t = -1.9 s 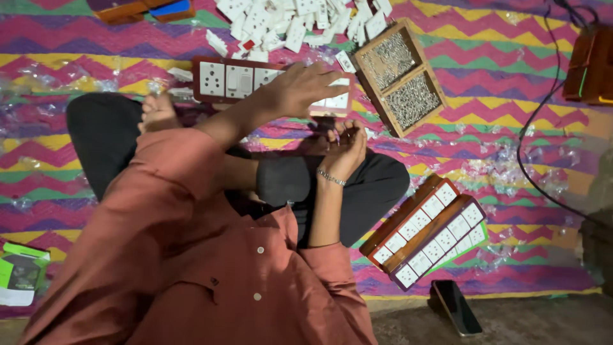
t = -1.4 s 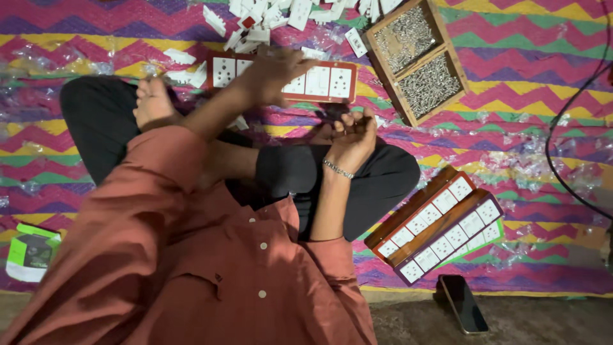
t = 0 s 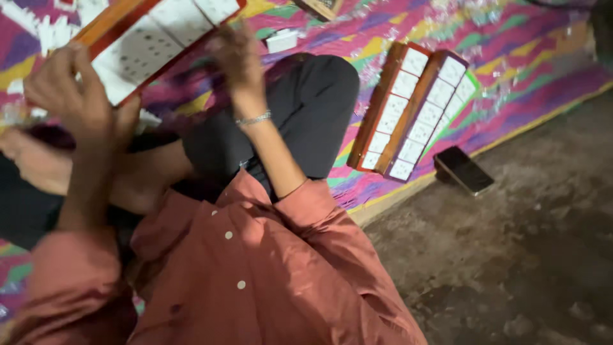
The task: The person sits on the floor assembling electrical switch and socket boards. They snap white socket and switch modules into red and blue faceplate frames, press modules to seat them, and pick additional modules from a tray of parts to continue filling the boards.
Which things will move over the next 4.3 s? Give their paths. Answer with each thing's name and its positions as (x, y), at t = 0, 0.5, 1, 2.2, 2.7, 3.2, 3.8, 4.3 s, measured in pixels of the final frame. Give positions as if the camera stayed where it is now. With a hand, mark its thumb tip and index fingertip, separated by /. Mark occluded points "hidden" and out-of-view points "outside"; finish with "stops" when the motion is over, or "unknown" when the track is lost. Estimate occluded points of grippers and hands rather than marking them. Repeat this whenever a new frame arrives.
red switchboard with white sockets: (158, 36) (308, 92) (434, 101) (337, 69) stops
blue three-slot faceplate: outside outside outside outside outside outside (151, 50) (180, 51)
wooden switchboard base box: outside outside outside outside outside outside (135, 61) (156, 65)
left hand: (142, 87)/(91, 45) (283, 162)/(246, 140) (92, 159)/outside outside unknown
right hand: (235, 34)/outside (305, 102)/(313, 88) (427, 105)/(457, 88) (283, 94)/(304, 69) (270, 88)/(290, 63) (272, 86)/(291, 62) (129, 103)/(131, 49) (140, 82)/(122, 46)

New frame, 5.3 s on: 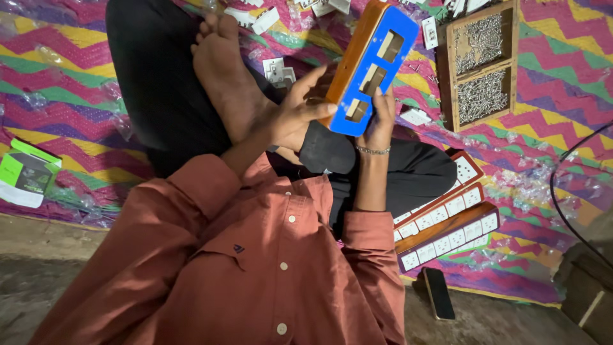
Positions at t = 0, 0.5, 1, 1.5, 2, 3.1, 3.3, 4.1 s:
blue three-slot faceplate: (375, 75) (365, 90) (358, 87) (321, 62) (323, 58) (349, 61) (346, 57) (359, 52)
wooden switchboard base box: (362, 67) (364, 74) (357, 80) (337, 72) (349, 82) stops
white socket module: hidden hidden hidden hidden outside (323, 79) (318, 74) (333, 67)
left hand: (334, 108)/(340, 65) (320, 99)/(347, 71) (344, 72)/(348, 53) (309, 44)/(308, 28) (306, 36)/(301, 26) (323, 73)/(324, 63) (316, 67)/(320, 52) (336, 58)/(336, 49)
right hand: (379, 82)/(378, 59) (426, 88)/(446, 53) (398, 62)/(404, 57) outside outside (333, 70)/(350, 65) (357, 76)/(360, 74) (484, 75)/(486, 71)

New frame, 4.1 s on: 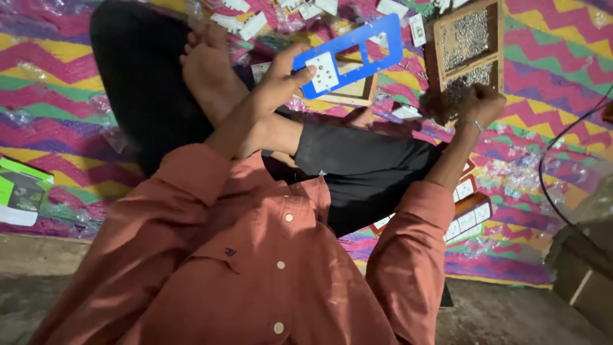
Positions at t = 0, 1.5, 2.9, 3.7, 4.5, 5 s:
blue three-slot faceplate: (348, 57) (345, 70) (261, 123) (264, 141) (299, 155) (308, 169)
white socket module: (323, 72) (317, 77) (282, 106) (290, 128) (312, 129) (310, 135)
left hand: (325, 63)/(325, 54) (321, 76)/(326, 60) (267, 76)/(284, 72) (281, 113)/(299, 106) (299, 125)/(313, 110) (307, 132)/(313, 126)
right hand: (471, 72)/(472, 69) (317, 72)/(324, 69) (417, 57)/(422, 48) (449, 22)/(457, 32) (320, 123)/(320, 117) (315, 135)/(317, 125)

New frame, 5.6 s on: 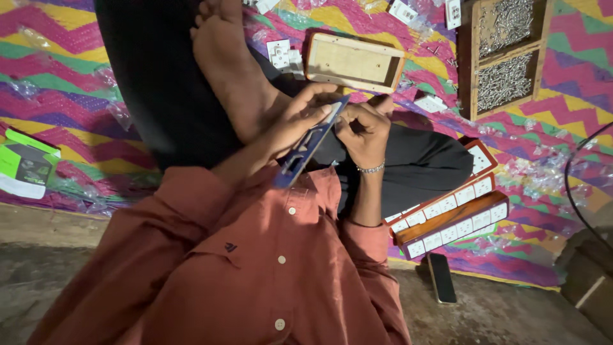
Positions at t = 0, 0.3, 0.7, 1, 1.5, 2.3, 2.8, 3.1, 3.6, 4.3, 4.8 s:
blue three-slot faceplate: (312, 142) (326, 121) (309, 125) (320, 122) (317, 121) (310, 120) (308, 119) (307, 118) (304, 118) (302, 118) (307, 120)
white socket module: (331, 115) (335, 110) (331, 106) (341, 102) (340, 106) (331, 104) hidden hidden hidden hidden (323, 109)
left hand: (330, 112)/(340, 90) (325, 135)/(333, 103) (312, 117)/(326, 95) (315, 109)/(330, 95) (323, 111)/(334, 100) (319, 108)/(331, 98) (317, 105)/(327, 97) (316, 105)/(326, 97) (314, 105)/(324, 95) stops
right hand: (340, 119)/(341, 113) (340, 115)/(343, 110) (364, 115)/(363, 114) (384, 117)/(385, 125) (365, 113)/(370, 121) (333, 94)/(338, 91) (325, 99)/(329, 89) (328, 101)/(330, 93) (324, 99)/(326, 91) (327, 82)/(336, 76) (337, 89)/(340, 80)

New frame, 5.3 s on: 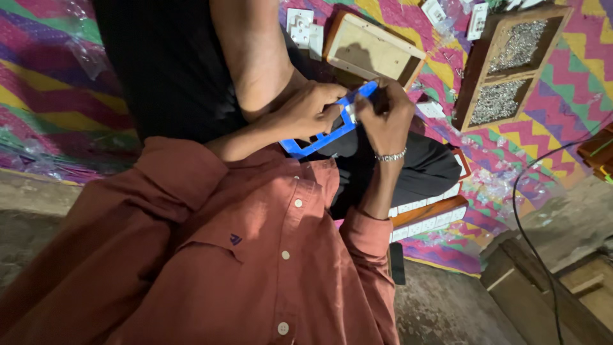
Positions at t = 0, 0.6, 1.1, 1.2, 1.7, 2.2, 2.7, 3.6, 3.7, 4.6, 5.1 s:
blue three-slot faceplate: (329, 121) (330, 122) (327, 125) (324, 127) (327, 131) (325, 138) stops
left hand: (336, 106)/(350, 101) (338, 107)/(351, 102) (338, 108)/(345, 104) (336, 109)/(344, 105) (338, 112)/(345, 103) (334, 121)/(341, 111) (335, 121)/(339, 115) stops
right hand: (368, 98)/(375, 89) (385, 87)/(381, 80) (354, 106)/(361, 106) (352, 108)/(359, 107) (356, 110)/(365, 113) (351, 124)/(357, 119) (347, 129)/(353, 122) (352, 121)/(361, 121) (353, 128)/(359, 125) (348, 131)/(352, 116) (350, 133)/(356, 124)

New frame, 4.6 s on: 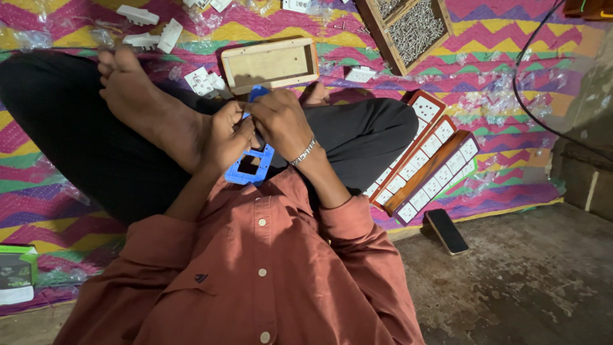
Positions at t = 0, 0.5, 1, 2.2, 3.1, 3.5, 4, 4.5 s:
right hand: (254, 120)/(244, 106) (256, 120)/(252, 110) (256, 118)/(253, 109) (255, 105)/(254, 81) (248, 107)/(255, 103) (248, 116)/(254, 108) (244, 110)/(254, 105) (248, 109)/(255, 106)

